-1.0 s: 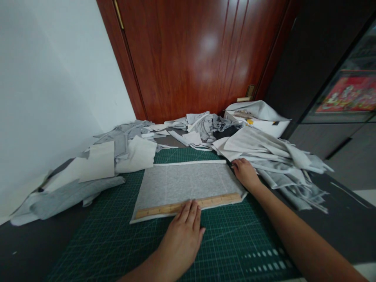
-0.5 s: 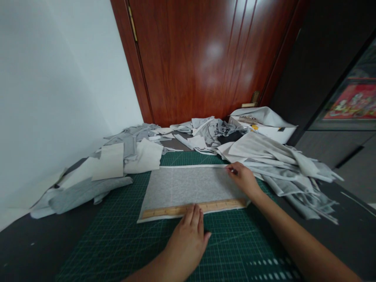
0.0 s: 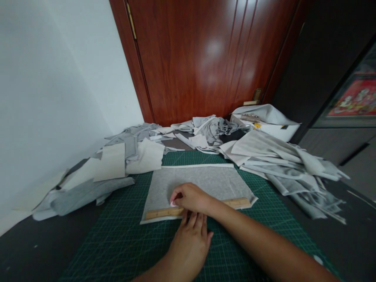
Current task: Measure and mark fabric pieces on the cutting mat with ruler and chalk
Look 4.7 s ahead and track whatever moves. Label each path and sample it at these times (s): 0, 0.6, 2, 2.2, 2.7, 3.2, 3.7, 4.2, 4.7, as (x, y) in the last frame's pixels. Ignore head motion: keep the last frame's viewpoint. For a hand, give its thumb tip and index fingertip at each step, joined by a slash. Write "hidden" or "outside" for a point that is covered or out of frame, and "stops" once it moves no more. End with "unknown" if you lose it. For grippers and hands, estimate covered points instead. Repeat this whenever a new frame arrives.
wooden ruler: (198, 208) (197, 209) (196, 208) (197, 209) (195, 209) (196, 208) (195, 209) (197, 194) (196, 202)
pink tailor's chalk: (173, 204) (174, 205) hidden hidden (212, 175) (212, 175) (214, 176) (221, 166) (237, 159)
left hand: (211, 230)/(207, 216) (210, 228)/(206, 217) (210, 227)/(208, 213) (210, 227)/(207, 213) (206, 224)/(207, 212) (201, 218)/(204, 204) (198, 212)/(205, 205) (198, 198)/(203, 192) (192, 202)/(196, 203)
right hand: (174, 203)/(170, 204) (177, 204)/(173, 206) (259, 176)/(256, 180) (244, 178)/(243, 180) (227, 203)/(223, 199) (225, 183)/(223, 185) (213, 176)/(213, 175) (221, 166)/(221, 166) (235, 159)/(236, 160)

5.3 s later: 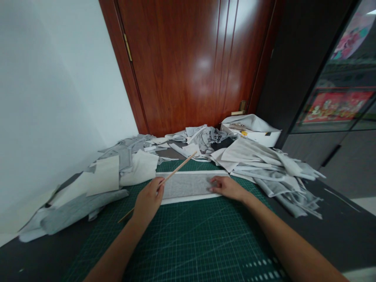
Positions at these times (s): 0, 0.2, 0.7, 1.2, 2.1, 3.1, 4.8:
wooden ruler: (160, 186) (155, 187) (156, 188) (159, 194) (155, 194) stops
grey rectangular fabric piece: (188, 186) (188, 188) (216, 173) (232, 156) (237, 152) stops
grey fabric piece with white backing: (142, 168) (142, 168) (142, 168) (142, 168) (142, 168) (177, 177) (183, 175)
left hand: (162, 185)/(165, 182) (159, 185)/(162, 182) (161, 186)/(164, 183) (166, 192)/(171, 187) (142, 186)/(144, 184) (182, 201)/(194, 190) (164, 184)/(167, 179)
right hand: (212, 187)/(211, 183) (214, 194)/(212, 194) (231, 147)/(233, 149) (235, 146)/(232, 145) (220, 176)/(216, 176) (204, 188)/(200, 176) unknown

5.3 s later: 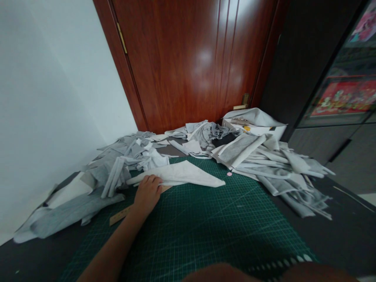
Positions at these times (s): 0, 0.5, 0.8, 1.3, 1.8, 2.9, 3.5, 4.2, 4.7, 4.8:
wooden ruler: (147, 201) (147, 201) (147, 201) (147, 201) (147, 201) (147, 201) (147, 201) (152, 201) (145, 207) (140, 205)
grey fabric piece with white backing: (181, 174) (178, 174) (182, 175) (197, 172) (194, 169) (187, 208) (191, 209) (189, 183) stops
bunch of grey and white fabric scraps: (125, 168) (125, 168) (125, 168) (125, 168) (125, 168) (121, 165) (114, 168) stops
left hand: (160, 186)/(163, 184) (159, 180)/(162, 178) (159, 180)/(161, 177) (144, 180)/(149, 177) (129, 171)/(141, 178) (144, 176)/(142, 177) (161, 189)/(165, 186) (166, 201)/(171, 194) (164, 200)/(172, 194) (162, 192)/(168, 186)

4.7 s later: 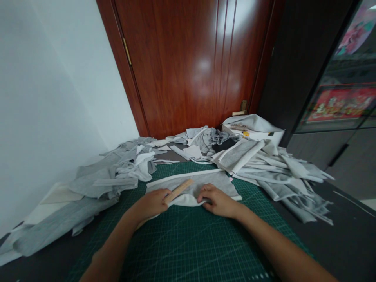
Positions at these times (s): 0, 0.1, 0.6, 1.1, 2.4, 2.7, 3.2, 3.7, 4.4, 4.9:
wooden ruler: (148, 211) (143, 210) (174, 206) (174, 215) (182, 199) (183, 200) (186, 203) (191, 205) (186, 194) (188, 191)
grey fabric piece with white backing: (190, 189) (190, 191) (190, 192) (186, 203) (186, 217) (186, 217) (190, 220) (193, 222) (192, 215) (192, 215)
left hand: (166, 205)/(174, 200) (164, 197)/(170, 191) (191, 204)/(198, 199) (201, 235)/(212, 231) (196, 205)/(199, 203) (191, 202)/(191, 192) (194, 208)/(191, 192) (197, 208)/(193, 193) (181, 195)/(185, 188) (181, 196)/(186, 189)
right hand: (206, 205)/(197, 203) (207, 209)/(199, 210) (202, 205)/(192, 193) (207, 218)/(200, 211) (199, 203)/(195, 193) (198, 203)/(196, 191) (200, 198)/(204, 195) (196, 202)/(196, 194) (208, 191)/(204, 186) (212, 187)/(208, 184)

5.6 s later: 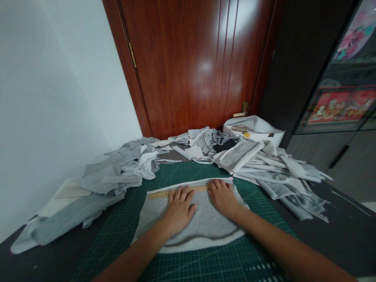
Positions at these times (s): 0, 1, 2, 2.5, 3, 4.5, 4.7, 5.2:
pink tailor's chalk: (231, 179) (231, 179) (231, 179) (230, 178) hidden (187, 183) stops
grey fabric piece with white backing: (194, 215) (194, 227) stops
left hand: (195, 206)/(195, 193) (198, 203)/(197, 191) (192, 199)/(189, 189) (198, 204)/(196, 192) (199, 205)/(196, 192) (176, 204)/(180, 195) (162, 198)/(168, 197) (158, 200)/(164, 195)
right hand: (210, 191)/(209, 185) (205, 196)/(200, 192) (208, 193)/(205, 189) (229, 177)/(226, 176) (232, 177)/(231, 177) (186, 182)/(188, 183) stops

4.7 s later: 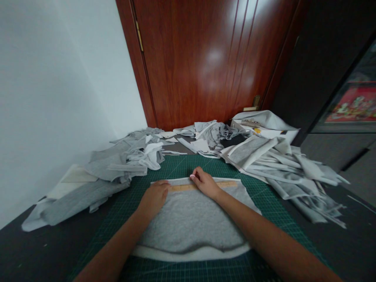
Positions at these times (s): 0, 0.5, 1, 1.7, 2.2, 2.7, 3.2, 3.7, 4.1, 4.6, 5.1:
pink tailor's chalk: (192, 176) (192, 177) (192, 177) (193, 176) (183, 181) (163, 181) (163, 182) (158, 185) (159, 184) (160, 184) (171, 182)
left hand: (166, 188)/(173, 188) (163, 190)/(168, 185) (164, 191)/(168, 187) (166, 189)/(168, 186) (166, 190)/(168, 187) (165, 189)/(163, 184) (177, 200)/(172, 188) (182, 202)/(176, 191) stops
right hand: (192, 177)/(193, 177) (191, 177)/(194, 178) (191, 177)/(193, 178) (192, 176)/(193, 177) (183, 182)/(184, 183) (164, 181)/(166, 182) (164, 181)/(165, 182) (161, 182)/(160, 184) (160, 183)/(159, 184) (163, 183)/(159, 184) (173, 182)/(170, 183)

